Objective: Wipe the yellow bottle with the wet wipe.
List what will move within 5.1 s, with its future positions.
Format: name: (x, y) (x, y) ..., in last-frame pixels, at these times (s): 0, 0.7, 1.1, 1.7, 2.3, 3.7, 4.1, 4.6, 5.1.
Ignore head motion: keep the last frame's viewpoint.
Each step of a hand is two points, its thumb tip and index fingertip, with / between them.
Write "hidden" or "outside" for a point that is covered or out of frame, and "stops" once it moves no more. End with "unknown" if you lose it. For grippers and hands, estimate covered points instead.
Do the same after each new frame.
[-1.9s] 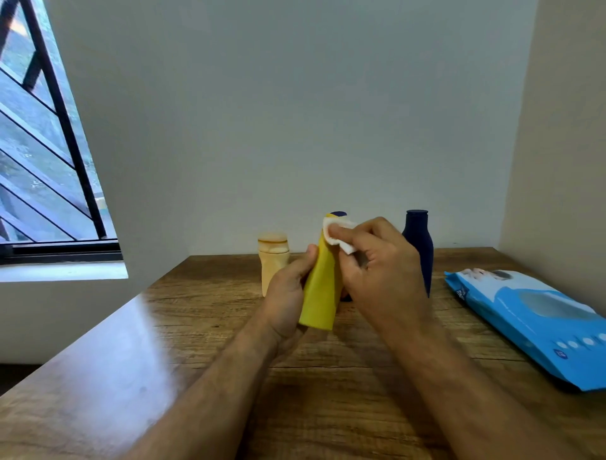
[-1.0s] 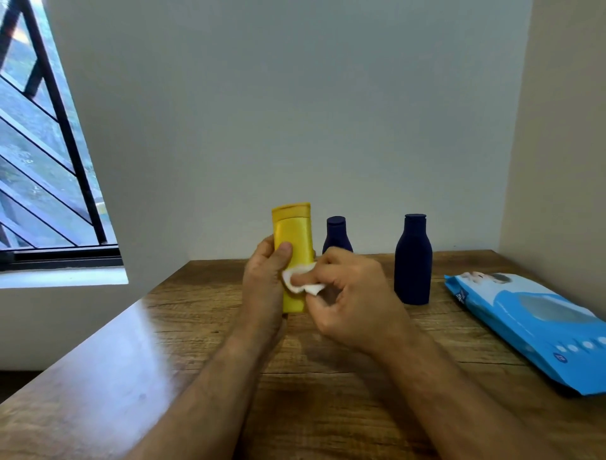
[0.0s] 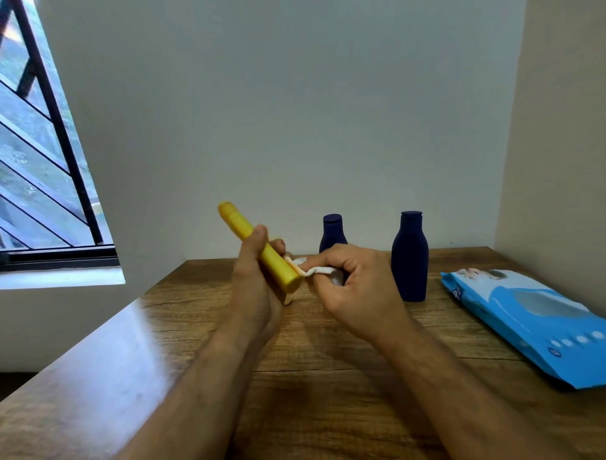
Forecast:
yellow bottle: (262, 248) (267, 247) (262, 252) (297, 257) (293, 267) (286, 259) (280, 266) (283, 271) (307, 275)
white wet wipe: (311, 269) (325, 252) (328, 251) (343, 227) (316, 245) (337, 235) (299, 295) (297, 269) (324, 244)
left hand: (266, 223)/(277, 242) (263, 231)/(281, 234) (263, 247)/(278, 230) (324, 261)/(321, 252) (294, 283)/(303, 249) (307, 266)/(292, 243) (276, 234)/(281, 237) (280, 230)/(294, 241) (280, 231)/(322, 249)
right hand: (309, 271)/(297, 261) (318, 250)/(318, 244) (319, 248)/(314, 237) (351, 228)/(342, 212) (336, 251)/(314, 239) (341, 227)/(331, 215) (305, 293)/(286, 289) (293, 271)/(283, 259) (329, 254)/(314, 234)

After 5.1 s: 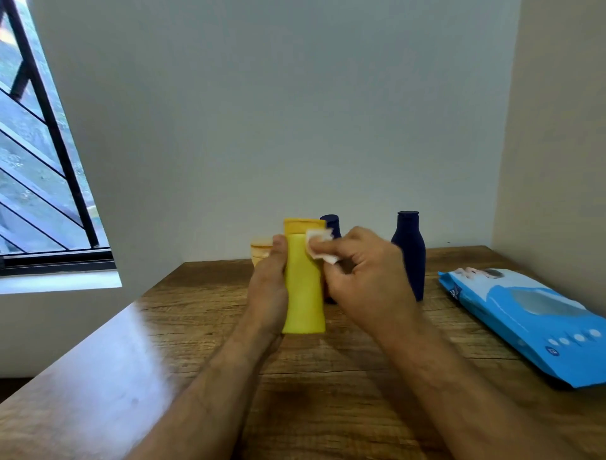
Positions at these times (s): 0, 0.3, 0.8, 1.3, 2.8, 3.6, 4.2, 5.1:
yellow bottle: (305, 276) (280, 263) (268, 264) (266, 259) (256, 243) (255, 238) (238, 234) (259, 224)
white wet wipe: (321, 245) (297, 275) (295, 284) (302, 260) (332, 244) (321, 259) (309, 255) (329, 248)
left hand: (277, 233)/(319, 250) (251, 228)/(287, 248) (259, 224)/(287, 245) (245, 231)/(266, 233) (231, 229)/(241, 215) (257, 234)/(237, 211) (230, 223)/(215, 216) (294, 245)/(284, 213)
right hand: (326, 255)/(311, 235) (306, 279)/(289, 269) (298, 278)/(285, 269) (303, 260)/(295, 253) (336, 233)/(333, 225) (322, 250)/(317, 242) (315, 245)/(315, 228) (320, 239)/(325, 214)

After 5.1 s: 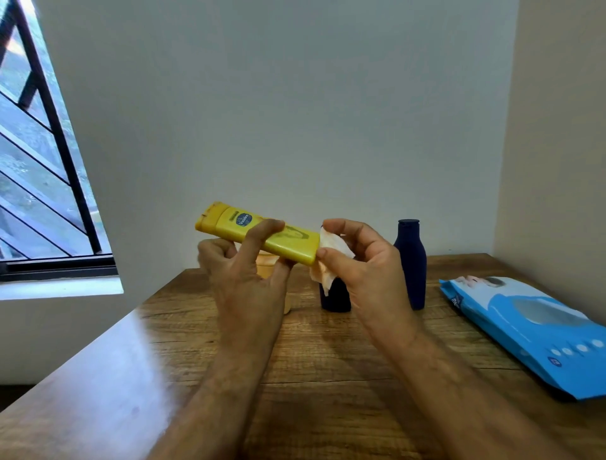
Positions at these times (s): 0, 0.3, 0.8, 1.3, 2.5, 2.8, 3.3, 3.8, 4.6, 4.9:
yellow bottle: (259, 232) (280, 249) (287, 267) (288, 275) (290, 277) (292, 279) (290, 273) (310, 272) (300, 262) (294, 265)
white wet wipe: (329, 256) (325, 247) (304, 236) (301, 242) (297, 253) (304, 257) (340, 245) (342, 248) (348, 244) (330, 241)
left hand: (295, 253)/(285, 222) (298, 245)/(274, 231) (301, 276)/(280, 251) (313, 278)/(291, 255) (306, 284)/(294, 265) (310, 285)/(299, 270) (307, 269)/(293, 247) (286, 280)/(310, 231) (320, 271)/(310, 246) (293, 282)/(297, 240)
right hand: (320, 248)/(325, 223) (334, 237)/(344, 217) (315, 249)/(311, 224) (312, 269)/(294, 235) (314, 262)/(300, 240) (320, 265)/(305, 249) (352, 233)/(344, 221) (350, 233)/(344, 224) (360, 227)/(355, 214) (336, 244)/(326, 228)

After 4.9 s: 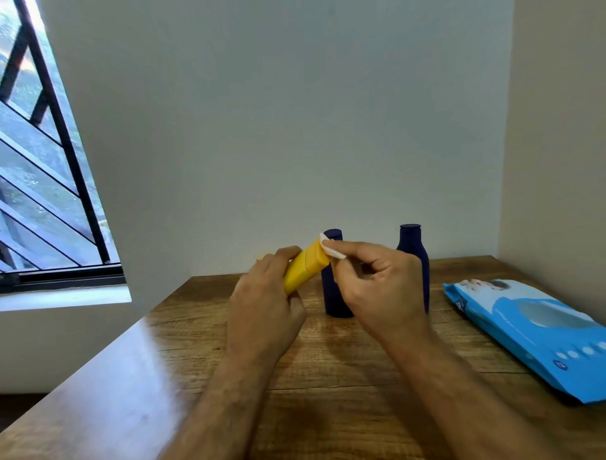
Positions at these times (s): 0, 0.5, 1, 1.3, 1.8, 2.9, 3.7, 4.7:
yellow bottle: (297, 272) (304, 275) (296, 278) (297, 283) (298, 285) (231, 270) (225, 282) (221, 285)
white wet wipe: (331, 248) (337, 237) (322, 250) (318, 255) (325, 257) (309, 280) (309, 294) (292, 302)
left hand: (297, 289)/(300, 248) (305, 292)/(310, 261) (297, 293)/(301, 265) (299, 297)/(308, 272) (303, 301)/(314, 282) (260, 267)/(221, 256) (254, 299)/(215, 286) (225, 319)/(227, 319)
right hand: (338, 252)/(327, 236) (354, 240)/(341, 220) (334, 248)/(321, 237) (330, 262)/(316, 244) (336, 260)/(321, 241) (318, 279)/(305, 262) (317, 283)/(305, 270) (298, 295)/(283, 286)

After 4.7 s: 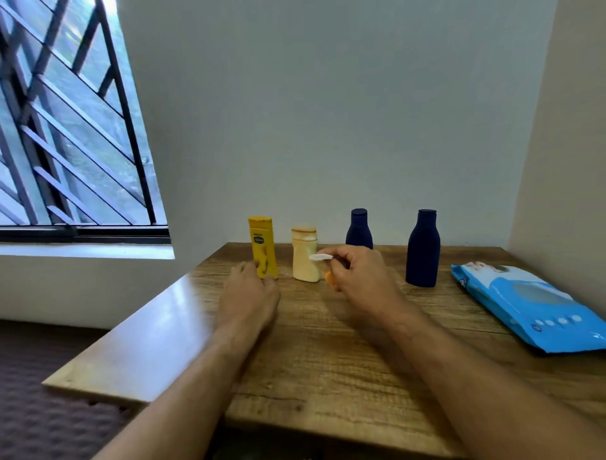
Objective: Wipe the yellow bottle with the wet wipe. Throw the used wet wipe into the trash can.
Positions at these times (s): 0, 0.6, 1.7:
white wet wipe: (324, 263) (26, 401) outside
left hand: (269, 272)/(268, 273) outside outside
right hand: (330, 257)/(317, 250) (55, 396)/(30, 398) outside

